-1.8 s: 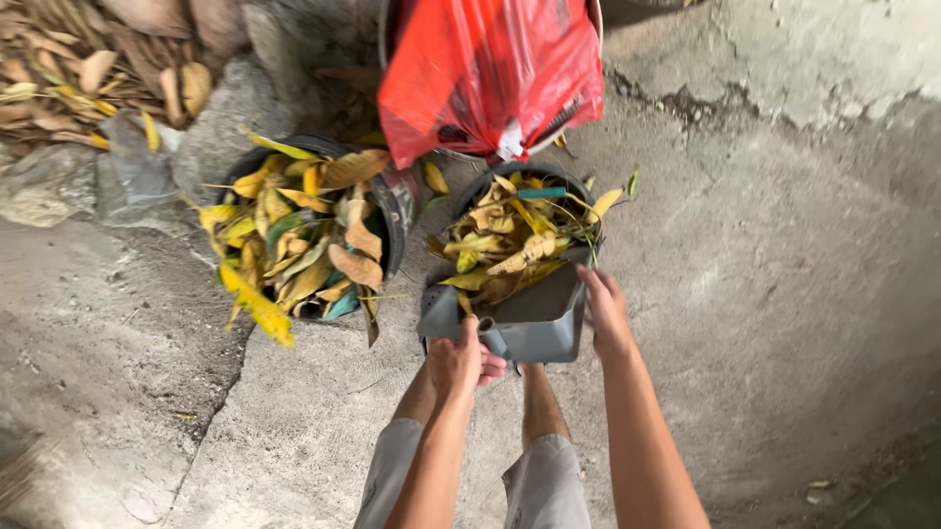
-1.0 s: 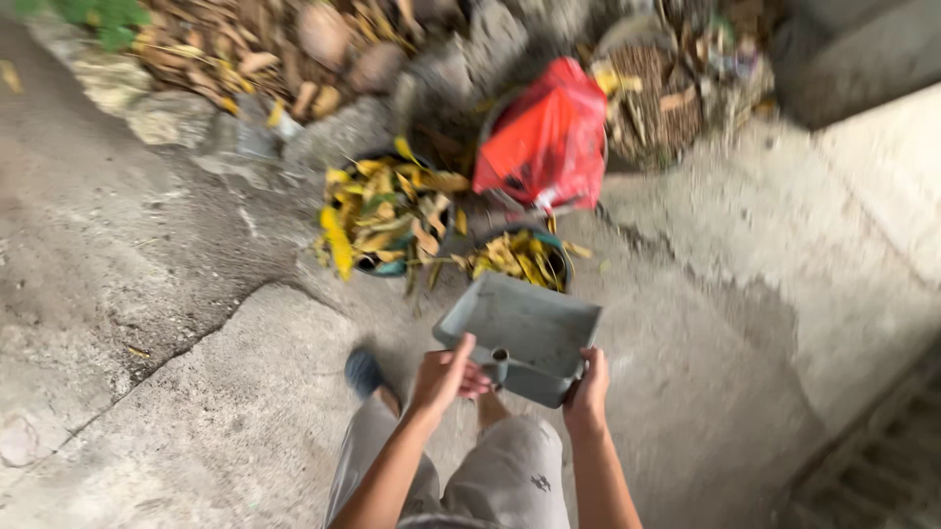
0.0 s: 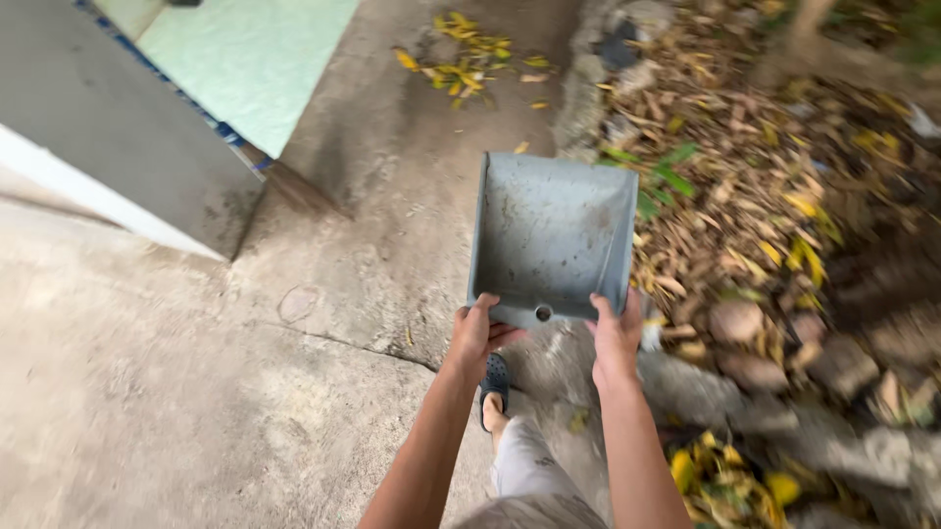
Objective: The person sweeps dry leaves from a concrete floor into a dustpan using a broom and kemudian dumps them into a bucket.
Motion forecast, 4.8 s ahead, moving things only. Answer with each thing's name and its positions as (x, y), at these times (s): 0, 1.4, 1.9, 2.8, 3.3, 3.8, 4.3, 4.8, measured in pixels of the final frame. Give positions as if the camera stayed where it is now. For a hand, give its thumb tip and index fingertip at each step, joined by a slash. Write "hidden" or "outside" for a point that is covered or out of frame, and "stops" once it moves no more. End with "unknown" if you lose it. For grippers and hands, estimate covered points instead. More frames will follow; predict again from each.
gray plastic dustpan: (553, 238) outside outside (389, 61) (388, 61) (408, 52) stops
left hand: (491, 295)/(489, 307) outside outside outside outside outside/(382, 2) outside outside
right hand: (597, 294)/(616, 279) outside outside (382, 33)/(382, 38) (386, 40)/(386, 46) (401, 17)/(404, 24) outside outside

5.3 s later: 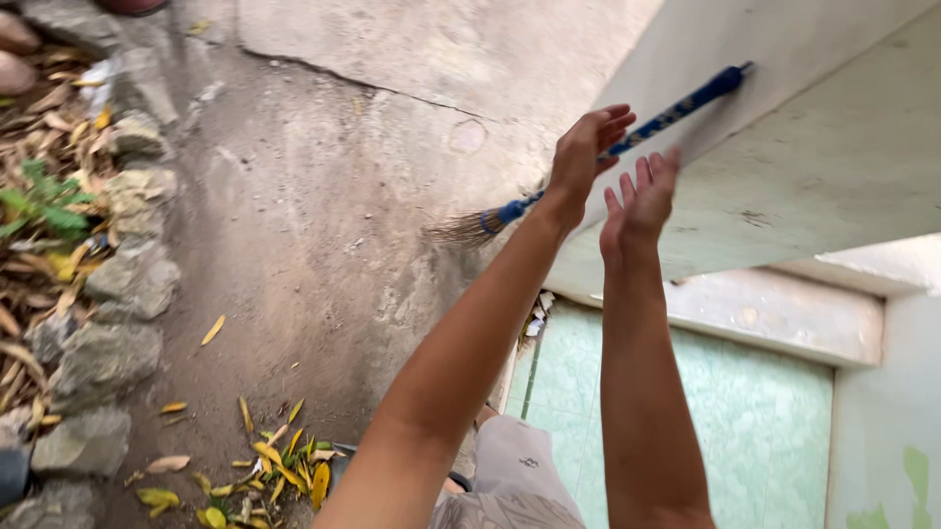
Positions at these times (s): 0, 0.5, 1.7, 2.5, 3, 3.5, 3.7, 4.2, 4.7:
blue-handled stick broom: (615, 148) (561, 131) (4, 458) outside outside outside outside outside outside
pile of yellow and green leaves: (272, 473) (272, 473) (272, 473) (272, 473) (272, 473) (272, 473) (272, 473) outside outside
left hand: (599, 112)/(627, 105) (562, 131)/(555, 94) unknown
right hand: (677, 155)/(658, 153) (593, 79)/(599, 89) unknown

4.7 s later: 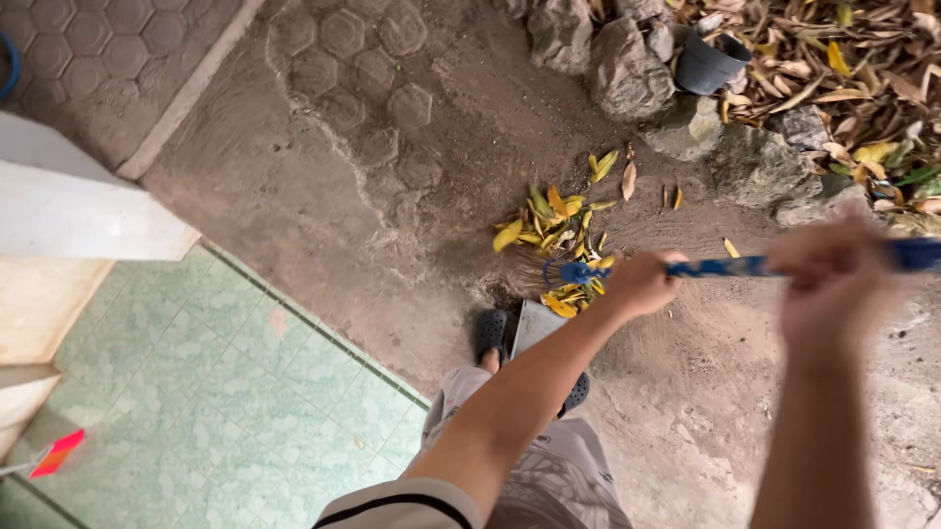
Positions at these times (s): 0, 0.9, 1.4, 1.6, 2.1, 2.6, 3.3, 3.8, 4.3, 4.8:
blue-handled stick broom: (691, 269) (841, 296) (794, 181) (832, 245) (895, 294) outside outside (797, 287) (892, 270) (835, 347)
pile of yellow and green leaves: (559, 238) (620, 234) (627, 209) (631, 224) (656, 245) (674, 264) (678, 267) (641, 272) (655, 279) (642, 304)
left hand: (673, 277)/(686, 269) (784, 304)/(786, 313) (758, 195)/(755, 198) (781, 261)/(777, 264) (849, 298)/(849, 290) outside (931, 308)/(909, 318) (773, 283)/(758, 297) (874, 263)/(830, 276) (797, 343)/(778, 329)
right hand: (838, 216)/(819, 264) outside (915, 165)/(890, 197) outside outside outside outside (939, 291)/(936, 322) outside outside

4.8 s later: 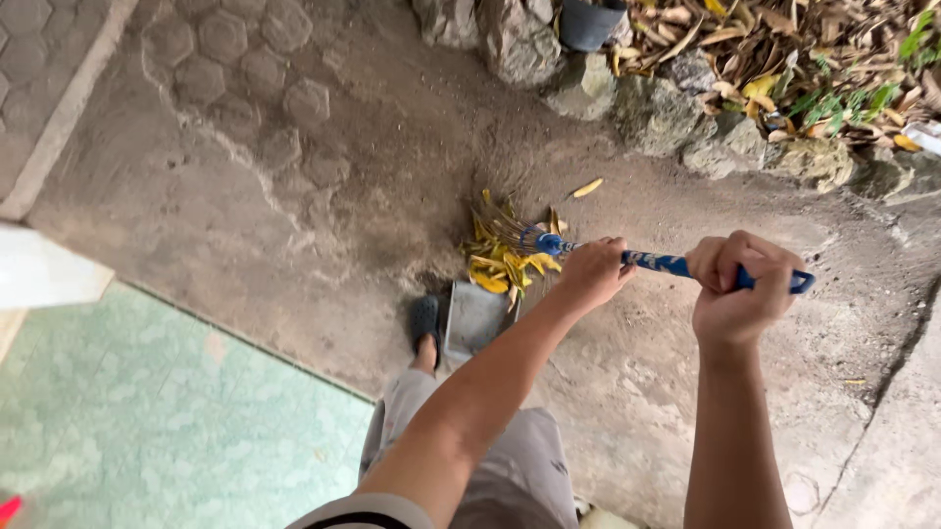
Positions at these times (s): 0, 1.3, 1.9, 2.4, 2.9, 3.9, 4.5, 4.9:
blue-handled stick broom: (640, 259) (794, 385) (773, 450) (834, 521) (790, 470) (863, 376) (860, 321) (754, 285)
pile of yellow and green leaves: (504, 257) (509, 358) (550, 357) (567, 363) (588, 354) (582, 287) (590, 269) (564, 260)
left hand: (633, 266)/(615, 257) (794, 405)/(758, 385) (737, 442)/(728, 433) (766, 487)/(758, 486) (730, 439)/(720, 428) (805, 368)/(802, 368) (795, 320)/(792, 311) (711, 292)/(709, 286)

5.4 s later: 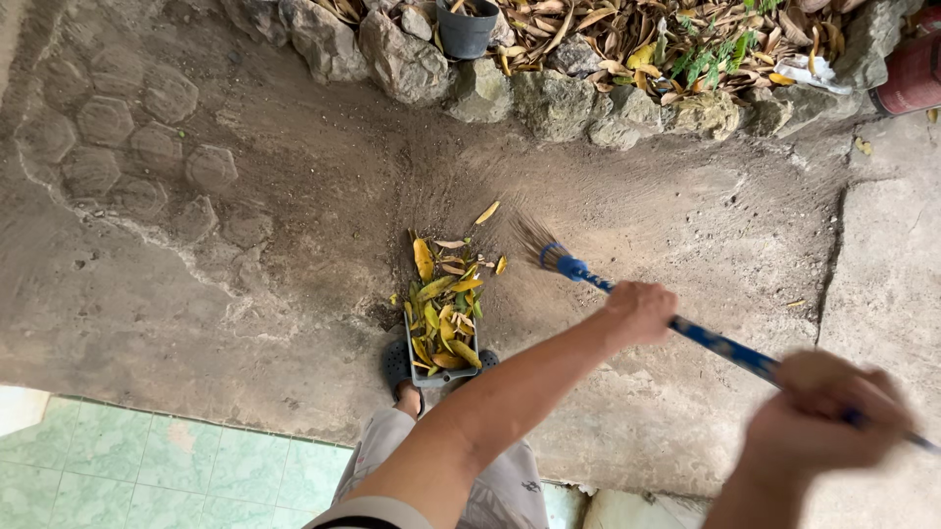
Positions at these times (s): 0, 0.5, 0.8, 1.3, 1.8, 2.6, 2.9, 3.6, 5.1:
blue-handled stick broom: (679, 323) (636, 315) (576, 261) (544, 307) (455, 330) (575, 404) (607, 335) (562, 389) (496, 363)
pile of yellow and green leaves: (444, 310) (415, 319) (406, 315) (364, 351) (352, 385) (361, 422) (377, 400) (396, 393) (342, 431)
left hand: (650, 326)/(649, 322) (615, 314)/(609, 308) (577, 261)/(568, 268) (553, 292)/(532, 300) (478, 314)/(462, 330) (607, 390)/(568, 397) (623, 316)/(599, 324) (565, 378)/(549, 388) (521, 336)/(502, 333)
right hand: (899, 397)/(832, 411) (873, 384)/(826, 417) (680, 285)/(672, 318) (696, 350)/(687, 386) (469, 347)/(497, 362) (750, 466)/(767, 489) (792, 396)/(798, 432) (689, 424)/(701, 448) (608, 468)/(605, 469)

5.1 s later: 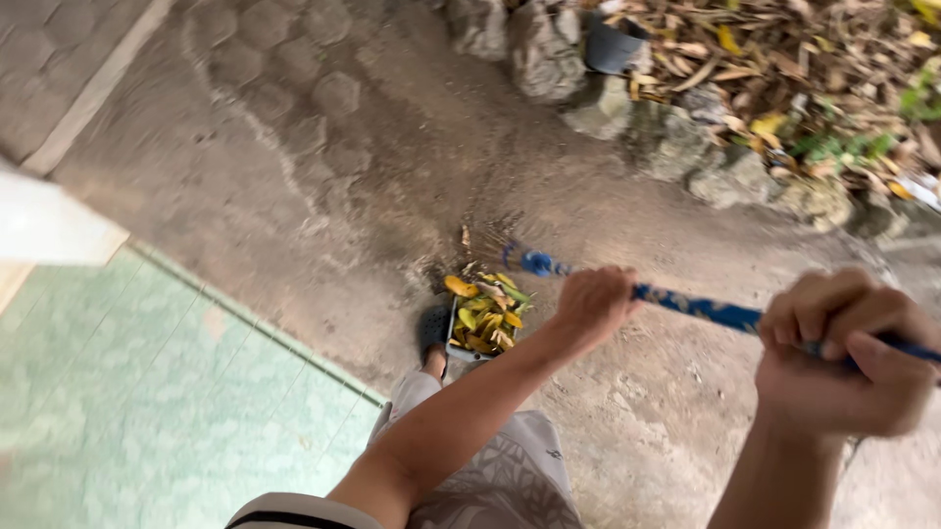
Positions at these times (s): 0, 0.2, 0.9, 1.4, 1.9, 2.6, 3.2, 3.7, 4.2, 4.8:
blue-handled stick broom: (654, 295) (580, 264) (620, 249) (596, 240) (654, 308) (624, 316) (657, 395) (699, 436) (765, 439) (713, 340)
pile of yellow and green leaves: (487, 312) (464, 313) (466, 309) (478, 298) (489, 318) (490, 341) (491, 386) (470, 388) (491, 370) (498, 352)
left hand: (642, 302)/(623, 295) (578, 265)/(563, 272) (618, 250)/(604, 261) (596, 245)/(585, 255) (652, 316)/(627, 317) (621, 316)/(603, 319) (651, 379)/(623, 382) (710, 431)/(672, 416) (742, 427)/(730, 425) (697, 327)/(682, 335)
right hand: (875, 331)/(838, 352) (807, 263)/(742, 287) (858, 244)/(786, 271) (695, 224)/(683, 252) (871, 347)/(821, 367) (730, 325)/(731, 347) (859, 490)/(836, 493) outside outside outside/(901, 432)

